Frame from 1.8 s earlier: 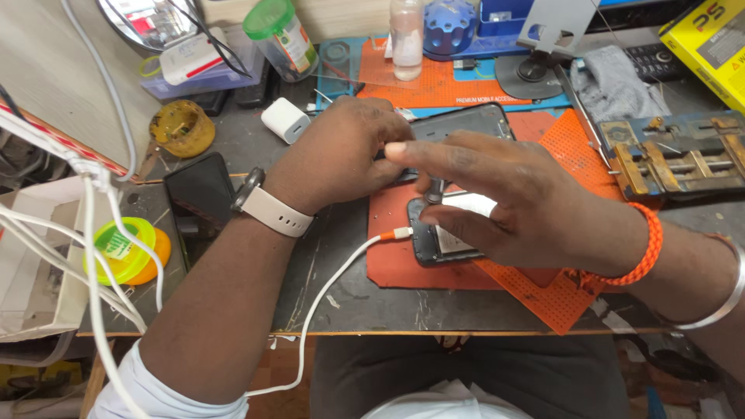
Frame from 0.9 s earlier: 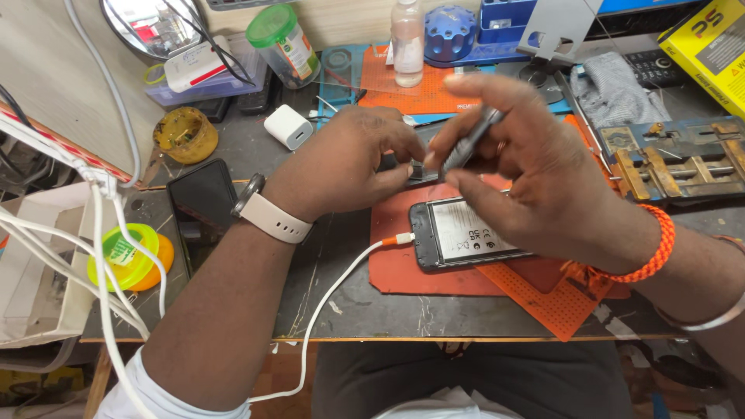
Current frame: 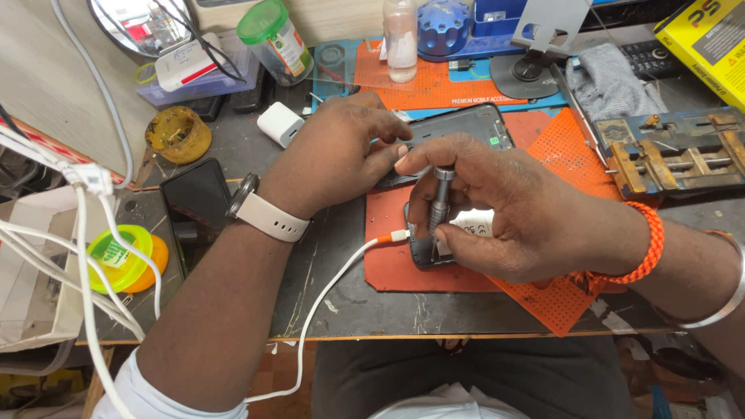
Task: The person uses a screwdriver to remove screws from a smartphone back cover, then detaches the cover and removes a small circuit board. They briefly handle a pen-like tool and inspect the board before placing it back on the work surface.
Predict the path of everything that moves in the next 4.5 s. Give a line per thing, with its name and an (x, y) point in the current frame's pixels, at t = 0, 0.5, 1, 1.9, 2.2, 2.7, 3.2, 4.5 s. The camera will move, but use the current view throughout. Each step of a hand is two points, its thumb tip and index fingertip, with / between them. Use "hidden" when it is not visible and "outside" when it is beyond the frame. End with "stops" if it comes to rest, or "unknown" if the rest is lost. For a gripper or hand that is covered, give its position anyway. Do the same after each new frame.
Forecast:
metal precision screwdriver: (439, 206) (432, 232) (436, 245) (432, 233) (441, 219) (435, 232) (436, 238) (441, 226)
left hand: (400, 152)/(403, 138) (406, 159)/(402, 143) (406, 161)/(403, 146) (407, 166)/(403, 147) (408, 167)/(403, 149) stops
right hand: (447, 238)/(405, 172) (436, 263)/(402, 224) (449, 261)/(399, 240) (446, 264)/(386, 199) (432, 250)/(408, 210) (427, 276)/(408, 211) (444, 260)/(407, 223) (440, 263)/(408, 207)

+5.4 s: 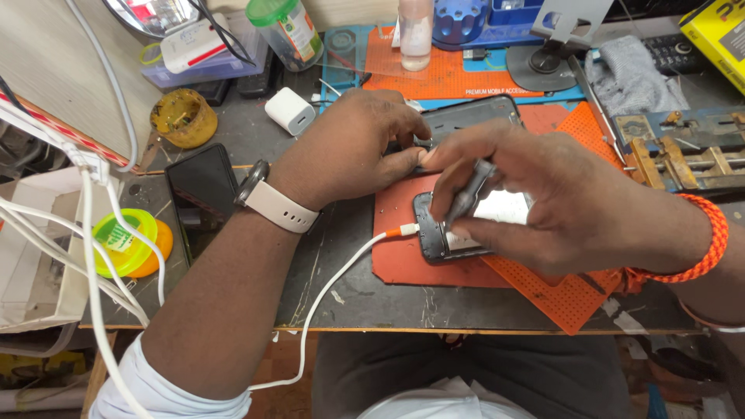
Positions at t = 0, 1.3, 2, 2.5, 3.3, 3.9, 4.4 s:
metal precision screwdriver: (468, 196) (434, 260) (463, 181) (506, 106) (485, 161) (446, 222) (424, 226)
left hand: (415, 160)/(420, 139) (420, 165)/(420, 145) (419, 151)/(416, 131) (422, 157)/(419, 136) (402, 192)/(411, 183) (400, 127)/(389, 119) (395, 114)/(391, 108)
right hand: (465, 239)/(437, 171) (459, 276)/(404, 226) (464, 206)/(438, 138) (473, 115)/(493, 113) (474, 136)/(465, 103) (450, 239)/(422, 224) (430, 217)/(397, 230)

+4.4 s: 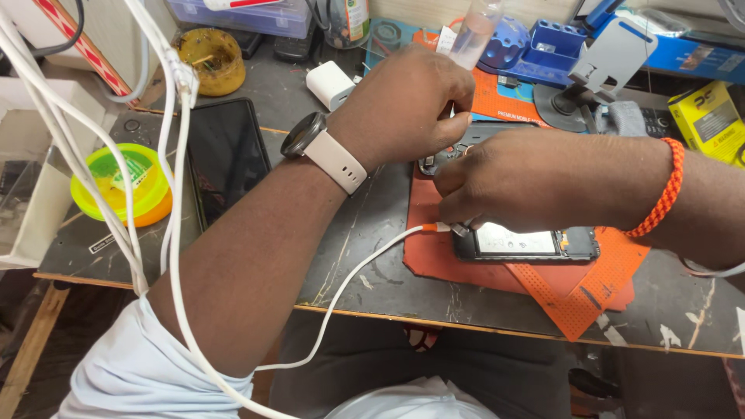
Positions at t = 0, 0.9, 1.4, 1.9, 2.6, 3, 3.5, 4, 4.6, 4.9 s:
metal precision screwdriver: (463, 229) (462, 241) (585, 152) (584, 174) (553, 197) (545, 203) (532, 217) (480, 221) (472, 214) (471, 216)
dark phone back cover: (471, 137) (471, 137) (471, 137) (483, 156) (487, 159) (488, 159) (491, 158) (489, 149) stops
left hand: (460, 115)/(455, 109) (456, 114)/(449, 113) (458, 113)/(449, 110) (472, 139)/(464, 127) (465, 155)/(464, 145) (469, 158)/(464, 148) (463, 155)/(457, 147) (453, 144)/(452, 144) (454, 145)/(454, 142) (458, 154)/(455, 147)
right hand: (473, 221)/(433, 229) (480, 227)/(465, 229) (559, 180)/(552, 158) (554, 196)/(549, 174) (533, 218)/(521, 192) (529, 219)/(519, 204) (512, 242)/(506, 226) (477, 250)/(471, 231) (469, 244)/(484, 229) (466, 246)/(484, 227)

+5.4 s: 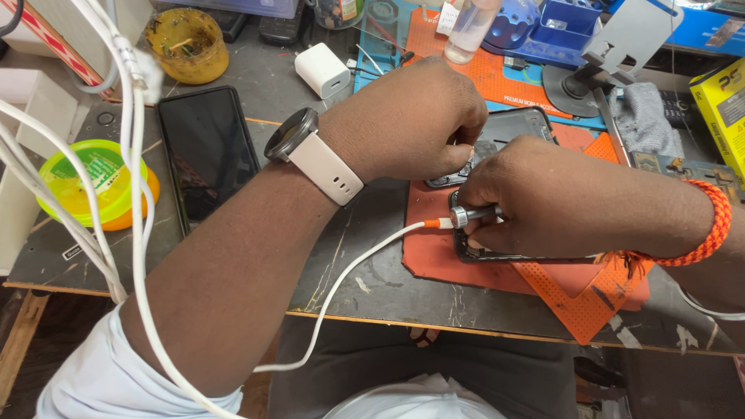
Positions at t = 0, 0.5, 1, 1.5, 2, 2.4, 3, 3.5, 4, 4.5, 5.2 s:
metal precision screwdriver: (476, 214) (529, 208) (518, 213) (528, 228) (527, 217) (521, 250) (560, 215) (629, 133) (552, 186) (529, 208) (542, 215)
opened smartphone with exposed battery: (498, 254) (517, 226) (535, 228) (529, 219) (529, 219) (529, 219) (529, 219) (529, 219) (529, 219) (532, 230) (539, 235)
white charging cable with orange collar: (341, 279) (335, 280) (333, 276) (343, 282) (358, 285) (366, 287) (375, 289) (350, 277) (384, 264) stops
small circuit board: (467, 227) (467, 227) (467, 227) (470, 218) (476, 206) (479, 197) (496, 206) (550, 164) (494, 189) (480, 213) (460, 245)
left hand: (457, 151)/(456, 142) (434, 230)/(424, 195) (414, 228)/(420, 209) (436, 226)/(417, 203) (446, 222)/(423, 206) (448, 216)/(422, 200) (459, 224)/(451, 203) (413, 186)/(401, 163) (518, 167)/(523, 144) (422, 221)/(430, 209) (439, 251)/(438, 216)
right hand: (474, 240)/(492, 227) (498, 264)/(488, 198) (500, 271)/(483, 204) (498, 257)/(477, 234) (482, 233)/(506, 228) (482, 272)/(513, 252) (506, 255)/(477, 183) (541, 204)/(530, 153) (487, 224)/(495, 154) (499, 283)/(491, 181) (527, 283)/(503, 185)

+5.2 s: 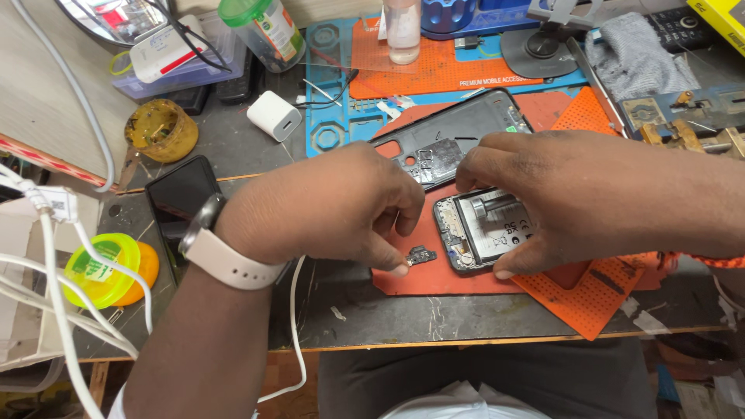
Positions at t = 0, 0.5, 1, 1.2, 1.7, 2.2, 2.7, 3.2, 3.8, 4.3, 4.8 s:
metal precision screwdriver: (498, 206) (495, 210) (532, 135) (547, 91) (536, 88) stops
opened smartphone with exposed battery: (503, 227) (501, 230) (549, 222) stops
small circuit board: (419, 256) (416, 244) (406, 243) (406, 243) (406, 243) (406, 243) (406, 243) (396, 241) (443, 150) (441, 153) (460, 141)
left hand: (396, 267)/(389, 234) (393, 255)/(393, 240) (385, 204)/(389, 188) (381, 187)/(396, 169) (396, 182)/(402, 167) (422, 194)/(414, 170) (409, 185)/(404, 168) (383, 128)/(377, 118) (412, 175)/(410, 141) (435, 155)/(434, 152) (445, 144)/(447, 137)
right hand: (505, 277)/(465, 178) (505, 278)/(464, 180) (517, 152)/(510, 124) (533, 108)/(549, 76) (500, 132)/(507, 102) (444, 195)/(448, 171) (469, 175)/(473, 169) (419, 256)/(416, 236) (460, 163)/(448, 158) (452, 169)/(441, 159) (456, 166)/(445, 140)

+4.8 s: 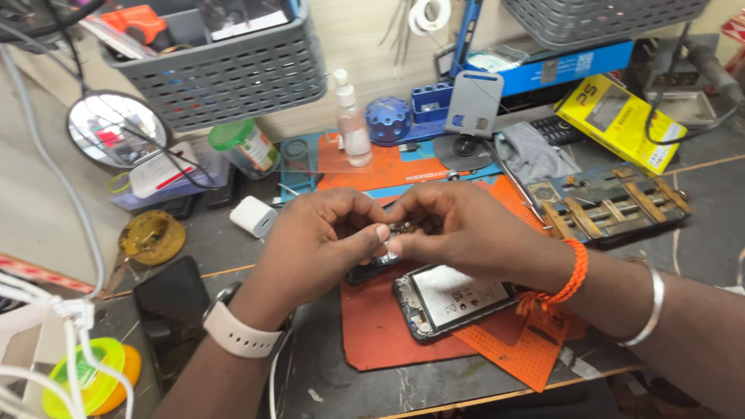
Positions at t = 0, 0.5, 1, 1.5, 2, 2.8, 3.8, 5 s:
small circuit board: (398, 229) (403, 220) (403, 221) (404, 213) (403, 214) (410, 215) (401, 215) (408, 217)
left hand: (385, 233)/(388, 227) (385, 233)/(384, 226) (384, 226)/(384, 220) (383, 216)/(384, 212) (382, 219)/(383, 215) (392, 230)/(390, 224) (379, 221)/(385, 213) (393, 234)/(394, 225)
right hand: (397, 248)/(387, 229) (404, 234)/(403, 231) (404, 244)/(397, 228) (400, 234)/(398, 231) (399, 233)/(397, 231) (401, 232)/(402, 230) (409, 231)/(399, 213) (409, 232)/(404, 235)

